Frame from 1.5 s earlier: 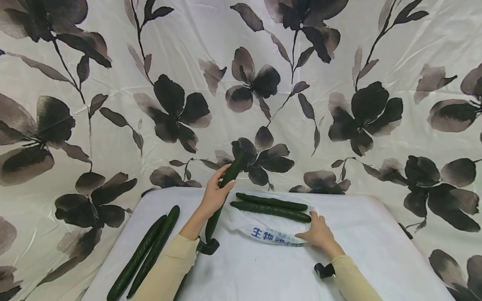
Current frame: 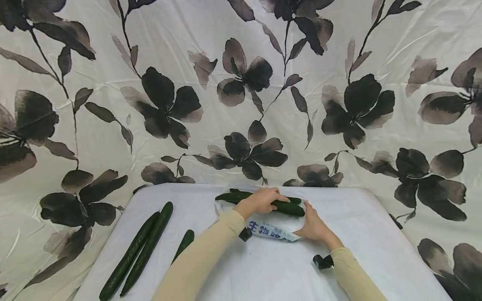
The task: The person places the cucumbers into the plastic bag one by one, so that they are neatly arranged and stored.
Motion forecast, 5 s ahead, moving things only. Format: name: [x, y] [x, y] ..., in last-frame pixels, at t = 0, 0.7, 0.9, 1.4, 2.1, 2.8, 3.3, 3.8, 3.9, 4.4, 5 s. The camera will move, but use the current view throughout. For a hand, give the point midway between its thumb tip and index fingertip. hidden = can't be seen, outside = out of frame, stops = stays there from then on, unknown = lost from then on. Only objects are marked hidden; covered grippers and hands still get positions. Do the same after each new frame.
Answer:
dark green cucumber: [261, 202] [266, 209] stops
left hand: [275, 204] [283, 213] [281, 214] [268, 214] [243, 208] [231, 202] [238, 199] [216, 208] [210, 212] [173, 242] [169, 264]

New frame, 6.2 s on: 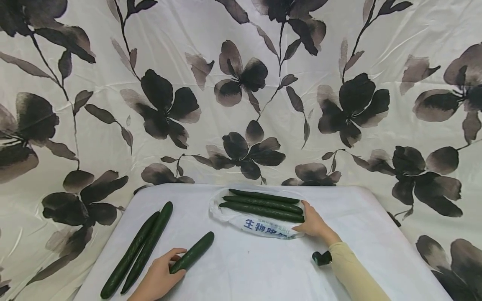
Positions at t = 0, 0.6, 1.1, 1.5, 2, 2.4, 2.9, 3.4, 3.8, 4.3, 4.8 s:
dark green cucumber: [175, 268] [198, 238] [222, 216] [242, 206] [257, 206] [264, 213] [264, 216] stops
left hand: [182, 260] [205, 231] [227, 214] [245, 206] [260, 207] [266, 213] [265, 219] [264, 221] [264, 221] [263, 220] [258, 216]

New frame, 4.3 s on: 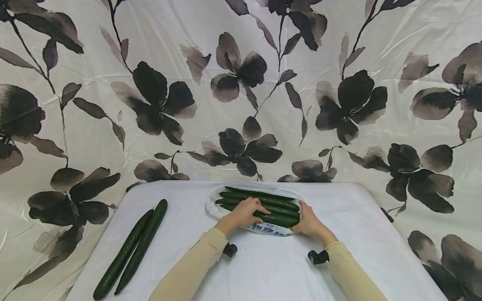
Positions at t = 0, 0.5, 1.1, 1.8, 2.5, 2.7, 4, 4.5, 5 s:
dark green cucumber: [123, 253] [123, 253] [123, 253] [123, 253] [123, 253] [123, 253] [123, 253] [142, 241] [134, 233]
left hand: [260, 217] [255, 213] [221, 204] [180, 209] [148, 221] [139, 226] [126, 250] [141, 241] [145, 233]

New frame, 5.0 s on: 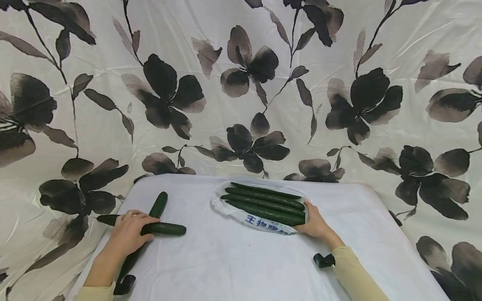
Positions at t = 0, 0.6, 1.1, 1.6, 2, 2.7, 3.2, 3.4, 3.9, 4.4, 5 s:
dark green cucumber: [141, 225] [141, 225] [151, 215] [180, 204] [205, 199] [231, 193] [251, 193] [255, 195] [260, 195] [265, 191] [266, 190]
left hand: [152, 225] [152, 220] [162, 212] [189, 204] [208, 200] [233, 195] [253, 197] [258, 198] [266, 198] [268, 192] [269, 192]

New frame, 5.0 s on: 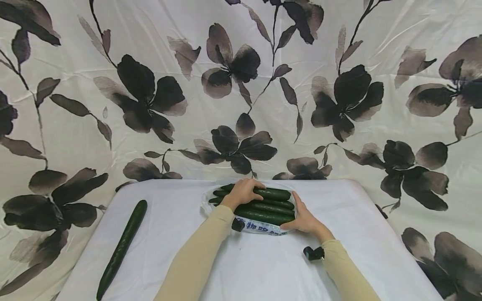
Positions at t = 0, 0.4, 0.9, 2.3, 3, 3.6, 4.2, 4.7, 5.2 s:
dark green cucumber: [121, 249] [121, 249] [121, 249] [121, 249] [121, 249] [121, 248] [124, 239] [130, 235] [147, 228]
left hand: [258, 193] [254, 190] [244, 186] [168, 204] [126, 233] [124, 234] [131, 222] [141, 219] [162, 214]

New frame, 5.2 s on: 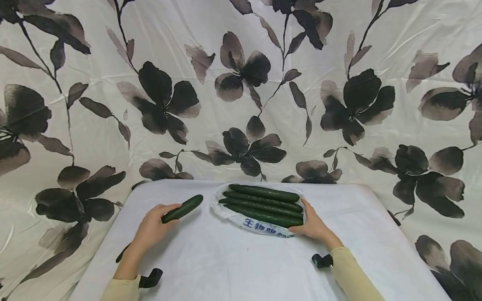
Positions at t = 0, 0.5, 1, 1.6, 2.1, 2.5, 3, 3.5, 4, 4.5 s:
dark green cucumber: [160, 223] [188, 208] [221, 200] [244, 199] [254, 198] [259, 197] [262, 199] stops
left hand: [174, 211] [200, 204] [231, 199] [253, 200] [262, 199] [266, 198] [269, 199] stops

